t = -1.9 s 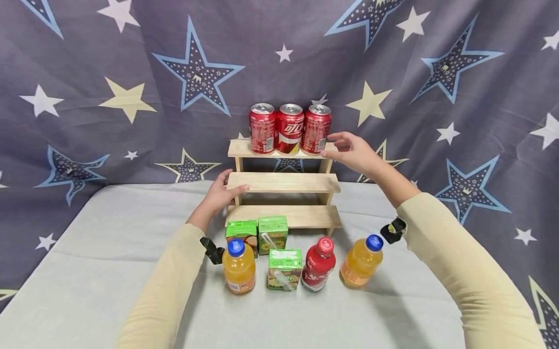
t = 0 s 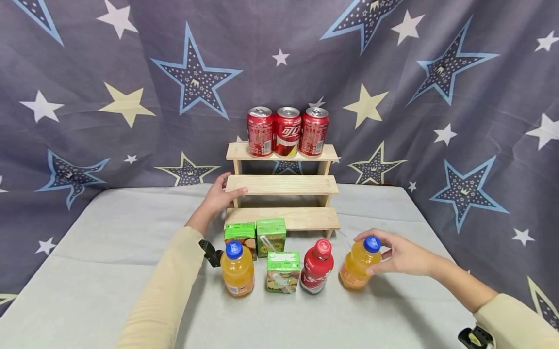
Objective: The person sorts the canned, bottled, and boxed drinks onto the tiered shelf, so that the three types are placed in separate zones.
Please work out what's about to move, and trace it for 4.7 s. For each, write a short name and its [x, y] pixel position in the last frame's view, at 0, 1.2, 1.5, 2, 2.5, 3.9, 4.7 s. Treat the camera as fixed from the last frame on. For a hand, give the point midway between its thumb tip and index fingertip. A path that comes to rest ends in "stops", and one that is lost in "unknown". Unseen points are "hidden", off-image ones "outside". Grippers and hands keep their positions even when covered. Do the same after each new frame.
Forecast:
orange juice bottle with blue cap: [360, 264] [360, 254] [360, 242] [354, 224] [343, 212] [302, 186] [281, 173]
right hand: [354, 254] [355, 243] [356, 231] [349, 213] [338, 202] [297, 175] [275, 160]

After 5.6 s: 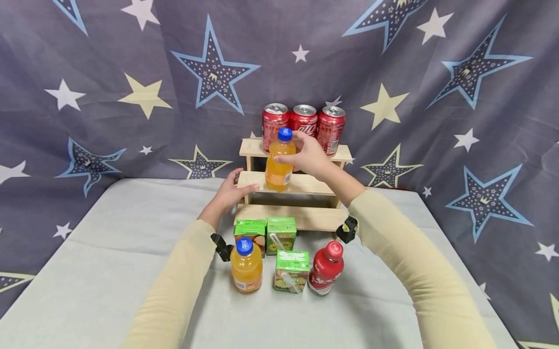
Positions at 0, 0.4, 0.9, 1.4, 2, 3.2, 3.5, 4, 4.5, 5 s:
right hand: [274, 148] [274, 145] [273, 144] [271, 143] [272, 145] [300, 169] [309, 181] [324, 215] [333, 245] [327, 261]

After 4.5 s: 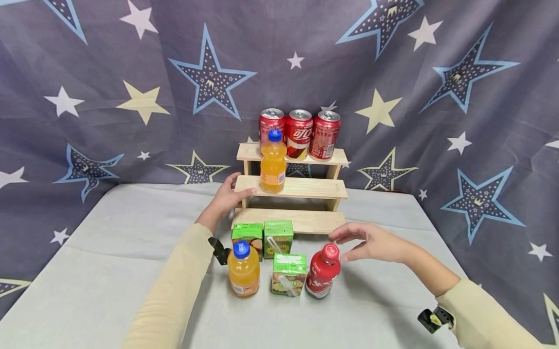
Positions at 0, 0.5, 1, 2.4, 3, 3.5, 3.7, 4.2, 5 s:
red bottle with red cap: [323, 270] [323, 270] [323, 270] [336, 256] [336, 246] [333, 235] [333, 228] [331, 208] [322, 184]
right hand: [329, 248] [324, 264] [317, 267] [328, 250] [330, 241] [326, 230] [326, 222] [324, 204] [315, 179]

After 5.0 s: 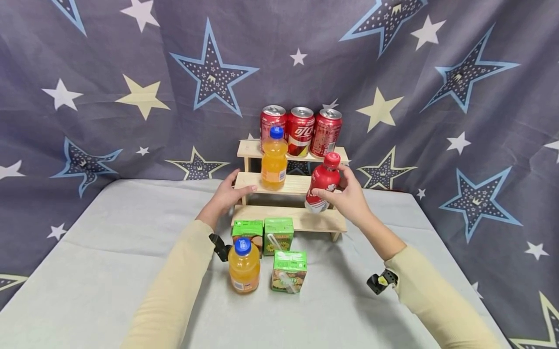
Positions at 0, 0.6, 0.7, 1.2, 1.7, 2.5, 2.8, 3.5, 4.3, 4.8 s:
red bottle with red cap: [323, 182] [317, 171] [316, 169] [311, 163] [305, 161] [302, 159] stops
right hand: [316, 177] [309, 163] [309, 161] [305, 156] [300, 154] [296, 152] [296, 152] [306, 165] [291, 202] [270, 231]

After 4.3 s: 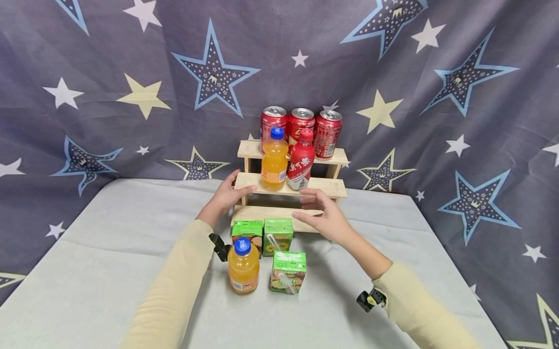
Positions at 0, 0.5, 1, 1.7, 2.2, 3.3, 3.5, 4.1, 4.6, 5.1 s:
orange juice bottle with blue cap: [244, 267] [244, 267] [244, 267] [244, 267] [243, 266] [243, 265] [244, 262] [242, 259] [252, 247] [266, 234]
right hand: [291, 202] [270, 231] [253, 247] [237, 255] [233, 259] [235, 255] [237, 249] [237, 243] [246, 232] [262, 218]

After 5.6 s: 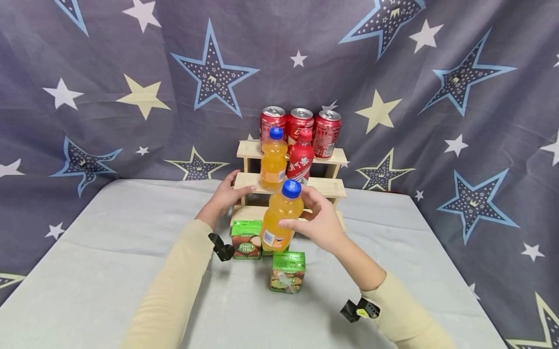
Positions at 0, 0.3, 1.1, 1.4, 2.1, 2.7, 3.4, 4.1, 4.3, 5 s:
orange juice bottle with blue cap: [282, 217] [290, 213] [312, 206] [321, 202] [339, 192] [339, 180] [334, 167] [326, 163] stops
right hand: [278, 203] [287, 201] [309, 194] [318, 189] [336, 179] [338, 167] [332, 153] [324, 150] stops

